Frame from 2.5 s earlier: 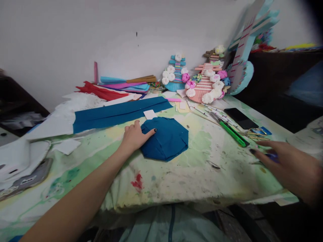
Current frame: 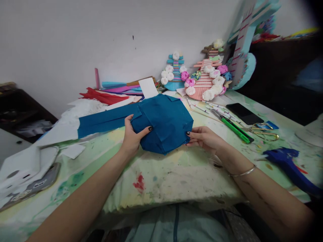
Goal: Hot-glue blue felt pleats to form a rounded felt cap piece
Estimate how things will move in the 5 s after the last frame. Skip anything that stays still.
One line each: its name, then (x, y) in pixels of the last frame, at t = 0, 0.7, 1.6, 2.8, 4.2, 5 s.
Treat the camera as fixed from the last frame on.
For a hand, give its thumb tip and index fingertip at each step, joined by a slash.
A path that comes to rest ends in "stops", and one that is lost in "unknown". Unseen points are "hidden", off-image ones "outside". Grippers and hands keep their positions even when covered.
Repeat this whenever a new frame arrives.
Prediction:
blue felt-covered octagonal piece with white handle: (163, 124) (163, 120) (171, 119) (161, 118) (165, 121) (169, 123)
left hand: (150, 127)/(135, 115) (154, 131)/(135, 113) (163, 140)/(143, 123) (151, 125)/(131, 116) (151, 124)/(141, 120) (152, 126)/(146, 121)
right hand: (185, 135)/(184, 135) (186, 139)/(183, 137) (189, 135)/(187, 127) (191, 123)/(193, 124) (189, 127)/(191, 124) (175, 143)/(177, 139)

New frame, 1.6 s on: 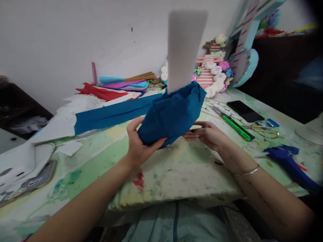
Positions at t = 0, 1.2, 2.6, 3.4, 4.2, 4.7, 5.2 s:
blue felt-covered octagonal piece with white handle: (172, 116) (162, 114) (166, 117) (171, 119) (163, 113) (166, 117) (165, 117)
left hand: (164, 137)/(143, 119) (151, 122)/(131, 112) (151, 121)/(140, 116) (153, 122)/(146, 117) (151, 120)/(136, 115) (152, 122)/(143, 118) (152, 122)/(144, 119)
right hand: (191, 132)/(188, 124) (194, 120)/(195, 121) (192, 124)/(193, 120) (177, 140)/(179, 136) (175, 136)/(175, 135) (183, 130)/(177, 133) (183, 129)/(179, 136)

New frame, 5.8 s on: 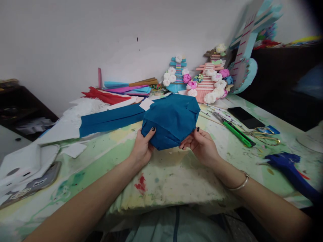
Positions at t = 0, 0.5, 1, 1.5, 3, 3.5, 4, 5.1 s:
blue felt-covered octagonal piece with white handle: (171, 122) (171, 121) (169, 120) (163, 117) (176, 137) stops
blue hot glue gun: (287, 164) (287, 164) (287, 164) (287, 164) (287, 164) (260, 161) (240, 159) (207, 159)
left hand: (156, 127)/(148, 121) (157, 127)/(148, 123) (155, 127)/(146, 122) (154, 127)/(138, 118) (168, 143)/(160, 141) (179, 160)/(172, 157) stops
right hand: (194, 128)/(188, 138) (196, 127)/(191, 138) (193, 129)/(190, 137) (173, 145)/(175, 150) unknown

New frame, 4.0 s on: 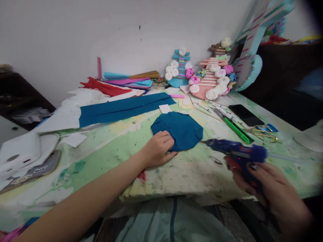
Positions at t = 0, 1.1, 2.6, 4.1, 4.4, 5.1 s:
blue hot glue gun: (240, 153) (205, 151) (204, 153) (242, 149) (270, 160) (230, 133)
left hand: (177, 152)/(171, 151) (177, 152)/(170, 150) (172, 148)/(170, 149) (174, 147)/(173, 146) (172, 146)/(173, 145) (178, 149)/(178, 150)
right hand: (233, 159)/(224, 167) (208, 157)/(204, 165) (207, 160)/(204, 170) (255, 160)/(231, 157) (273, 170)/(252, 158) (229, 135)/(225, 146)

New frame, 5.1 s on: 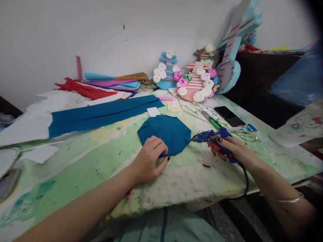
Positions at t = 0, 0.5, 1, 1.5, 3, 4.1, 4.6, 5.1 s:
blue hot glue gun: (216, 137) (215, 137) (222, 139) (265, 158) (258, 157) stops
left hand: (166, 156)/(166, 157) (166, 159)/(167, 159) (166, 154)/(166, 156) (152, 133)/(153, 127) (157, 137)/(160, 126) stops
right hand: (216, 139)/(213, 149) (215, 139)/(212, 147) (221, 145)/(218, 151) (259, 165)/(268, 163) (188, 161)/(187, 144) stops

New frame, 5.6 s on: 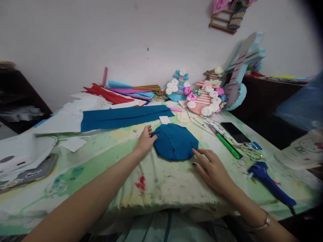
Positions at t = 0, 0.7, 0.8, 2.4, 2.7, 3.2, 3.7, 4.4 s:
blue felt-covered octagonal piece with white handle: (175, 142) (177, 142) (177, 142) (165, 117) (170, 116) (183, 111) (189, 110) (195, 108)
right hand: (194, 164)/(190, 150) (190, 134)/(190, 129) (188, 132)/(188, 129) (176, 149)/(174, 141) (179, 149)/(175, 145) (183, 140)/(178, 144) (186, 140)/(184, 148) (188, 140)/(185, 144)

